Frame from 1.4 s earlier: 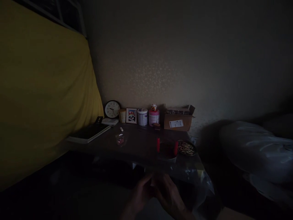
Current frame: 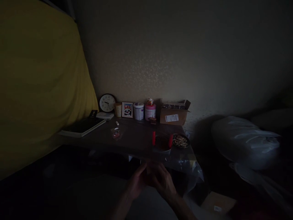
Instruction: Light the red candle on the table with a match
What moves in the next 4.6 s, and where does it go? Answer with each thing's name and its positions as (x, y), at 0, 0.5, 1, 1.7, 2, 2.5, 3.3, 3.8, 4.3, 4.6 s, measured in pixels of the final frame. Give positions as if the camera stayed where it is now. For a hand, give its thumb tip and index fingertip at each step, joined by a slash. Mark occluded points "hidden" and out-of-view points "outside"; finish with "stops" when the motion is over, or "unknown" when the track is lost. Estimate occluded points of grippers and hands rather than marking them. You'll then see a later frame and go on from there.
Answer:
small brown matchbox: (149, 172) (150, 171) (149, 172) (151, 182) (150, 187) (150, 191) (149, 191) (150, 192) (149, 194) (149, 191)
left hand: (146, 164)/(153, 163) (147, 164)/(154, 163) (147, 163)/(155, 163) (151, 171)/(154, 177) (153, 175)/(154, 181) (153, 180)/(153, 188) (151, 180)/(154, 190) (152, 182)/(154, 191) (153, 183)/(153, 193) (151, 180)/(153, 190)
right hand: (154, 175)/(149, 167) (153, 173)/(150, 167) (153, 174)/(150, 167) (158, 174)/(153, 171) (158, 178)/(155, 179) (159, 181)/(156, 183) (159, 185)/(156, 186) (159, 188)/(156, 188) (158, 192)/(154, 186) (159, 186)/(155, 186)

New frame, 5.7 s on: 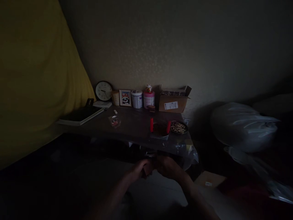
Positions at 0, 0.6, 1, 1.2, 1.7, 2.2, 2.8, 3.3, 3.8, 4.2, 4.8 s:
small brown matchbox: (148, 169) (147, 164) (146, 162) (145, 159) (141, 154) (142, 154) (146, 150) (147, 152) (148, 152) (147, 152) (145, 149)
left hand: (149, 160)/(152, 166) (148, 154)/(152, 153) (148, 154)/(152, 153) (145, 151)/(150, 150) (141, 148)/(144, 145) (141, 148)/(143, 148) (148, 151)/(148, 145) (147, 151)/(148, 147) (148, 151)/(150, 146) (147, 150)/(150, 146) (143, 147)/(145, 143)
right hand: (158, 164)/(156, 164) (157, 158)/(152, 156) (154, 155)/(153, 155) (157, 151)/(157, 151) (149, 155)/(148, 148) (143, 161)/(143, 150) (152, 153)/(151, 149) (159, 148)/(158, 145) (157, 150)/(156, 150) (156, 150)/(155, 149) (153, 148)/(150, 145)

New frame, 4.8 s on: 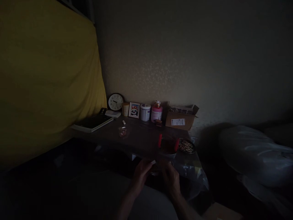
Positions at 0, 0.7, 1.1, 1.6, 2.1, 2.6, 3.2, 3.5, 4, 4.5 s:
wooden matchstick: hidden hidden hidden hidden hidden hidden hidden (167, 162) (174, 158) (172, 155)
right hand: (162, 166)/(159, 163) (162, 166)/(159, 163) (162, 167)/(159, 163) (165, 168)/(161, 165) (168, 164)/(167, 163) (163, 167)/(160, 165) (164, 169)/(160, 165) (171, 163)/(168, 161) (177, 161)/(175, 160) (175, 159)/(174, 159)

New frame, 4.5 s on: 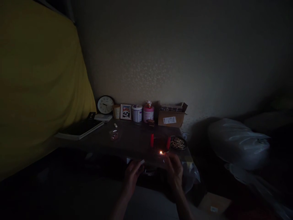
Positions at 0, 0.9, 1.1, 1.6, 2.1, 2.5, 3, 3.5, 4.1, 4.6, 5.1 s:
wooden matchstick: (164, 153) (159, 142) (158, 140) (158, 134) (156, 133) (155, 133) (155, 133) (155, 133) (154, 133) (159, 131) (193, 137)
right hand: (166, 157)/(165, 157) (164, 145)/(164, 145) (163, 143)/(163, 143) (163, 136)/(162, 137) (160, 134)/(159, 135) (159, 135)/(158, 135) (158, 135)/(157, 135) (158, 135)/(158, 135) (158, 134)/(157, 134) (165, 133)/(163, 135) (195, 142)/(190, 141)

